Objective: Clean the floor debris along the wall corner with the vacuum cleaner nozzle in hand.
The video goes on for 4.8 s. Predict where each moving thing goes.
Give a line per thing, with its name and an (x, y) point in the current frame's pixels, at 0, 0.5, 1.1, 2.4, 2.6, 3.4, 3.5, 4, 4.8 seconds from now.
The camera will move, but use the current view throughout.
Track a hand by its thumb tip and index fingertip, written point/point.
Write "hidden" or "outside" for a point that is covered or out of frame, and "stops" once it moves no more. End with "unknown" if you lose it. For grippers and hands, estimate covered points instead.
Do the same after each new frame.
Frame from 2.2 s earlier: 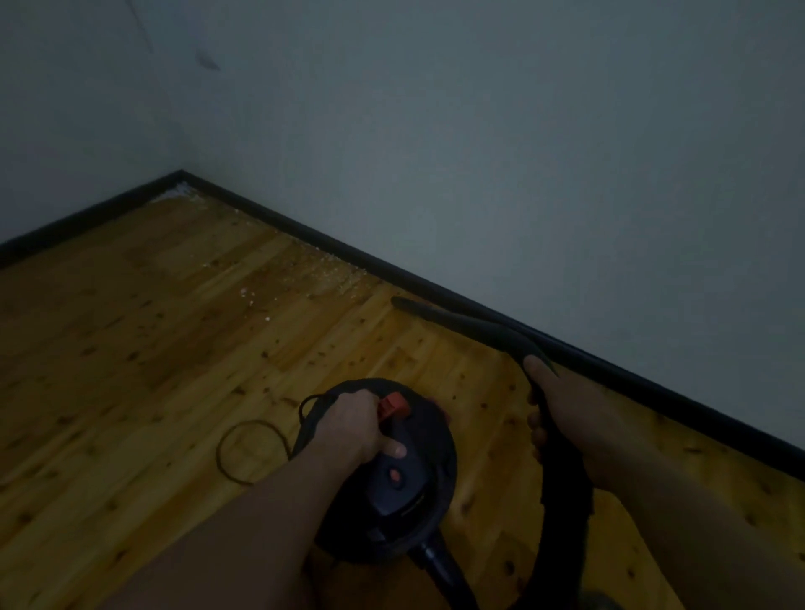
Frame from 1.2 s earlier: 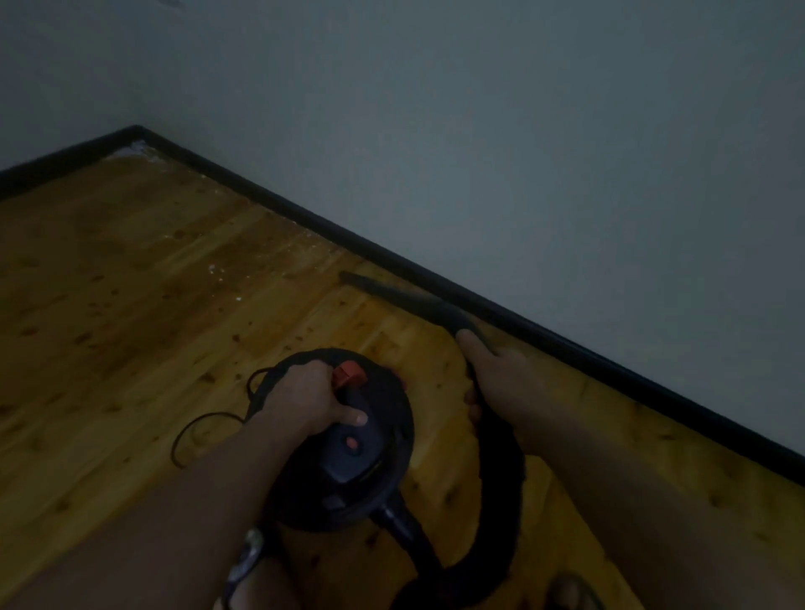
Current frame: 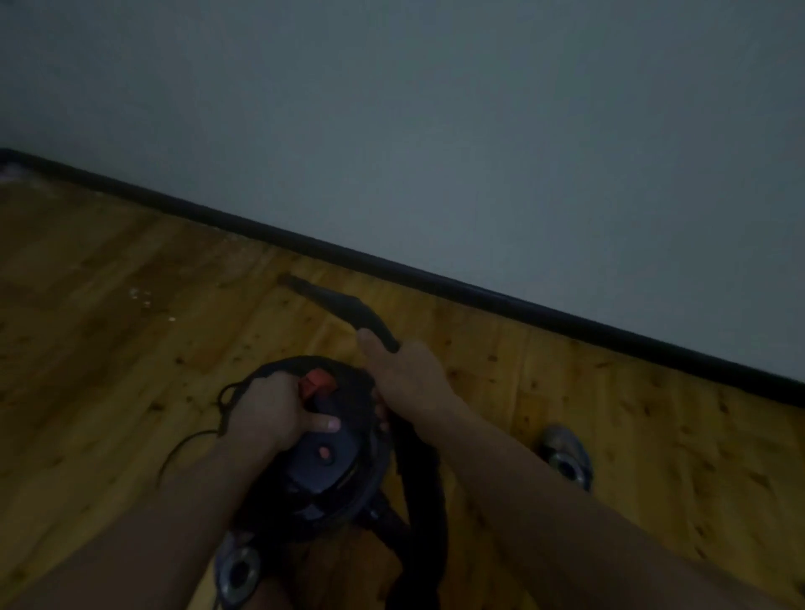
black canister vacuum cleaner: (309, 447) (279, 397) (261, 364) (221, 400) (217, 401) (181, 421) (174, 419) (153, 400) (195, 388)
black vacuum hose with crevice nozzle: (365, 319) (326, 261) (312, 225) (218, 270) (209, 272) (170, 278) (167, 277) (157, 260) (228, 255)
left hand: (343, 421)/(306, 412) (307, 372)/(276, 361) (290, 335)/(256, 327) (252, 362)/(212, 358) (249, 363)/(207, 363) (209, 381)/(174, 378) (201, 379)/(166, 376) (181, 368)/(146, 364) (230, 355)/(187, 354)
right hand: (358, 330)/(369, 386) (332, 272)/(343, 311) (319, 231)/(333, 264) (229, 281)/(258, 311) (223, 285)/(253, 314) (176, 286)/(212, 322) (171, 283)/(208, 321) (168, 270)/(192, 302) (243, 266)/(262, 300)

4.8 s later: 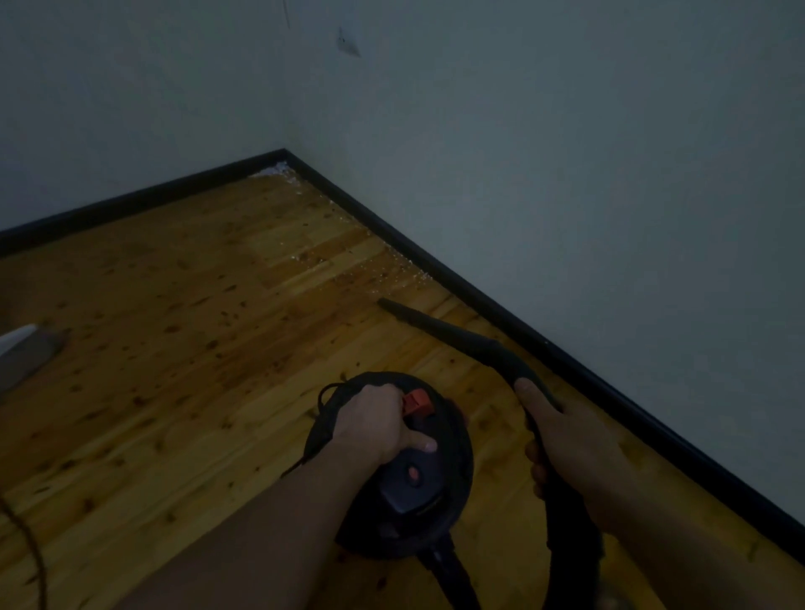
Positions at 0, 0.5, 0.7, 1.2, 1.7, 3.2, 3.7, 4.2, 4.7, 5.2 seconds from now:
black canister vacuum cleaner: (392, 464) (406, 473) (415, 474) (433, 506) (445, 522) (408, 414) (392, 426) (366, 416) (352, 394) (352, 388)
black vacuum hose with crevice nozzle: (504, 362) (528, 358) (535, 359) (578, 435) (621, 445) (520, 305) (505, 316) (452, 307) (432, 293) (463, 294)
left hand: (436, 445)/(396, 422) (452, 456)/(414, 430) (460, 453)/(419, 430) (487, 481)/(444, 457) (501, 498)/(459, 463) (448, 390)/(418, 373) (430, 398)/(396, 381) (403, 386)/(370, 371) (388, 367)/(357, 354) (388, 363)/(357, 350)
right hand: (517, 382)/(524, 431) (536, 377)/(543, 427) (544, 380)/(555, 429) (595, 461)/(620, 520) (640, 472)/(658, 537) (532, 321)/(546, 360) (513, 330)/(527, 371) (459, 318)/(465, 354) (441, 303)/(450, 337) (474, 308)/(479, 346)

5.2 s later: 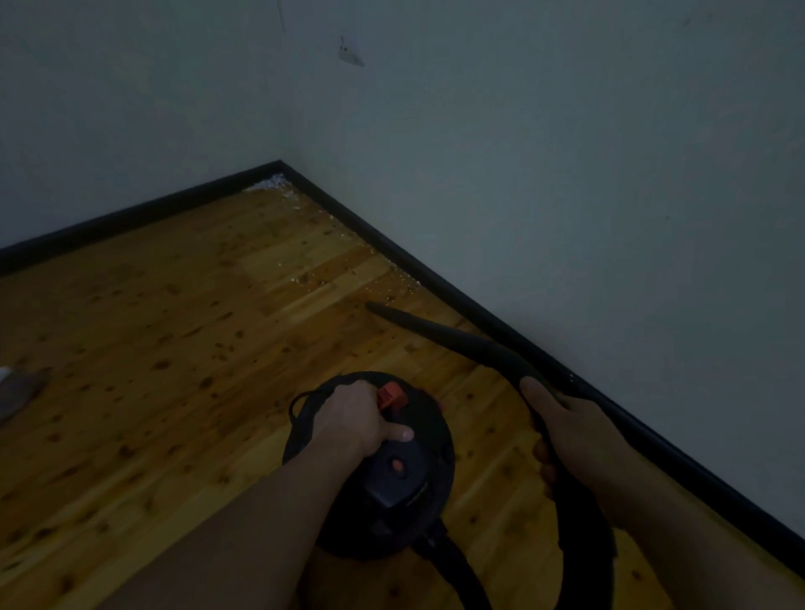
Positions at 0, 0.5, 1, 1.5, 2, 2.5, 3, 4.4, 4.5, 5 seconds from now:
black canister vacuum cleaner: (371, 463) (373, 436) (360, 427) (365, 410) (366, 414) (351, 431) (353, 486) outside outside outside
black vacuum hose with crevice nozzle: (507, 362) (527, 357) (495, 330) (490, 309) (464, 321) (441, 330) (466, 388) outside outside outside
left hand: (411, 430)/(375, 416) (417, 414)/(384, 394) (404, 404)/(372, 379) (408, 388)/(378, 366) (406, 391)/(367, 376) (385, 401)/(358, 385) (420, 437)/(370, 446) outside outside outside
right hand: (523, 380)/(532, 430) (537, 373)/(542, 427) (508, 343)/(508, 390) (497, 321)/(497, 364) (468, 333)/(469, 375) (444, 345)/(451, 389) (467, 414)/(465, 463) outside outside outside

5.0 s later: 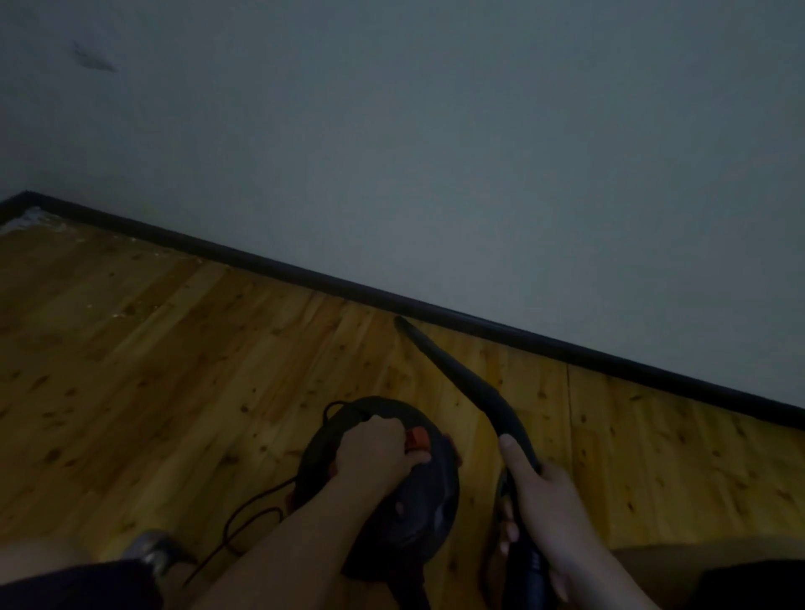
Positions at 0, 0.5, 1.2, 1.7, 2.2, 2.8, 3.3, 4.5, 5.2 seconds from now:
black canister vacuum cleaner: (380, 487) (339, 465) (221, 417) (120, 415) (135, 376) (164, 374) (197, 379) (204, 355) (206, 341)
black vacuum hose with crevice nozzle: (497, 407) (410, 358) (240, 279) (145, 272) (138, 252) (208, 248) (249, 253) (225, 238) (256, 235)
left hand: (430, 450)/(395, 447) (383, 419)/(350, 419) (244, 361)/(212, 381) (144, 353)/(115, 373) (153, 327)/(121, 344) (184, 310)/(158, 347) (217, 314)/(194, 349) (229, 311)/(208, 319) (236, 287)/(212, 307)
right hand: (501, 436)/(494, 487) (413, 381)/(414, 417) (249, 290)/(268, 314) (157, 283)/(184, 305) (148, 261)/(167, 284) (217, 257)/(236, 284) (259, 261)/(281, 285) (234, 245)/(250, 272) (265, 243)/(280, 273)

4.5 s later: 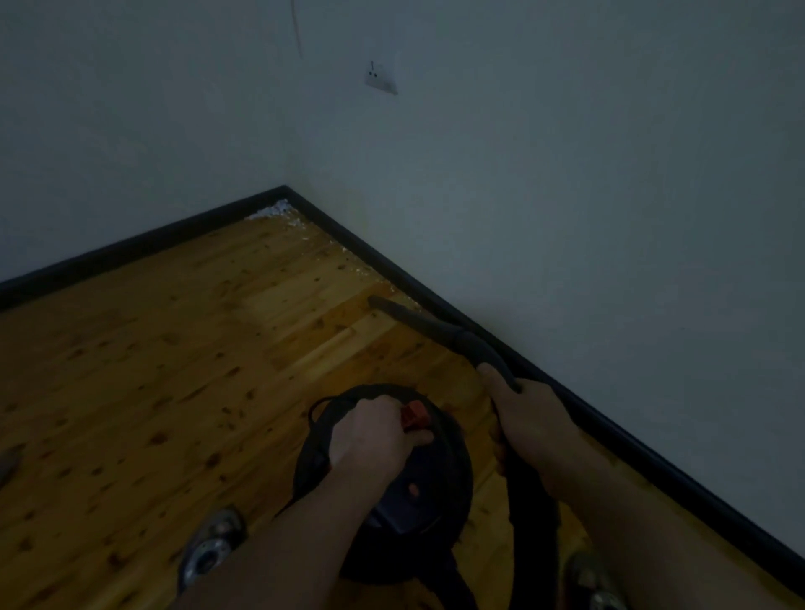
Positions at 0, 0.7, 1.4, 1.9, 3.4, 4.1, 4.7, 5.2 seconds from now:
black canister vacuum cleaner: (385, 482) (394, 464) (394, 465) (382, 440) (332, 342) (305, 314) (290, 318) (277, 335)
black vacuum hose with crevice nozzle: (473, 348) (529, 373) (534, 354) (486, 317) (396, 235) (362, 216) (338, 214) (353, 215)
left hand: (432, 430)/(402, 426) (452, 401)/(413, 410) (444, 417)/(413, 405) (428, 397)/(401, 390) (366, 305)/(347, 302) (337, 284)/(315, 286) (322, 286)/(295, 285) (310, 306)/(283, 301)
right hand: (482, 364)/(493, 412) (543, 394)/(551, 454) (550, 367)/(540, 417) (490, 331)/(496, 370) (399, 246)/(406, 273) (363, 225)/(372, 250) (342, 222)/(351, 252) (359, 222)/(368, 253)

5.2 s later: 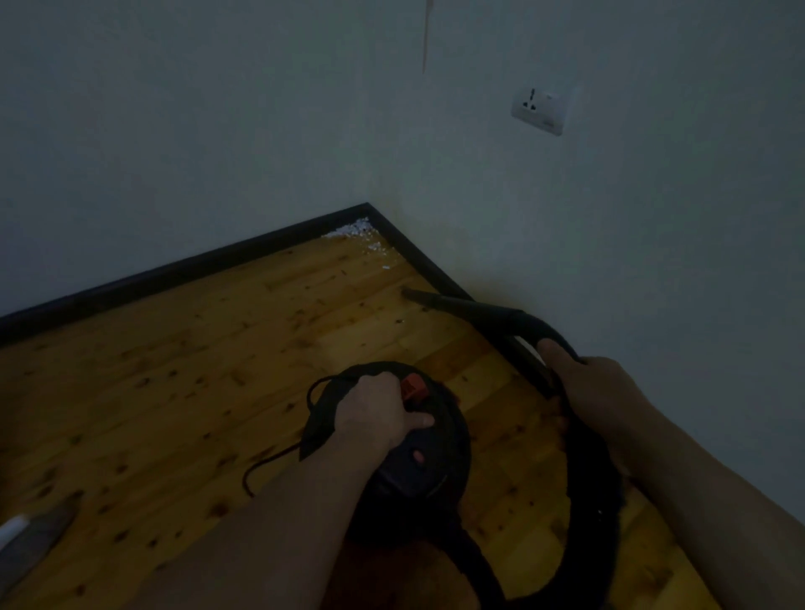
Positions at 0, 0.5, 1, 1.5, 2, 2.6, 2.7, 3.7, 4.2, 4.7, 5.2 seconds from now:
black canister vacuum cleaner: (387, 453) (377, 434) (370, 385) (358, 347) (332, 329) (324, 316) stops
black vacuum hose with crevice nozzle: (528, 327) (490, 309) (460, 275) (432, 248) (391, 237) (400, 234) (402, 233) (406, 231) (388, 231) (385, 230) (397, 235)
left hand: (432, 418)/(395, 402) (423, 404)/(393, 386) (411, 359)/(386, 344) (393, 322)/(370, 313) (366, 302)/(344, 294) (358, 294)/(340, 288) stops
right hand: (539, 340)/(548, 389) (498, 319)/(502, 361) (467, 285)/(471, 321) (437, 257)/(440, 286) (398, 248)/(401, 273) (406, 248)/(407, 270) (410, 247)/(409, 269) (411, 242)/(408, 265) (394, 244)/(394, 270) (391, 241)/(390, 266) (402, 248)/(406, 271)

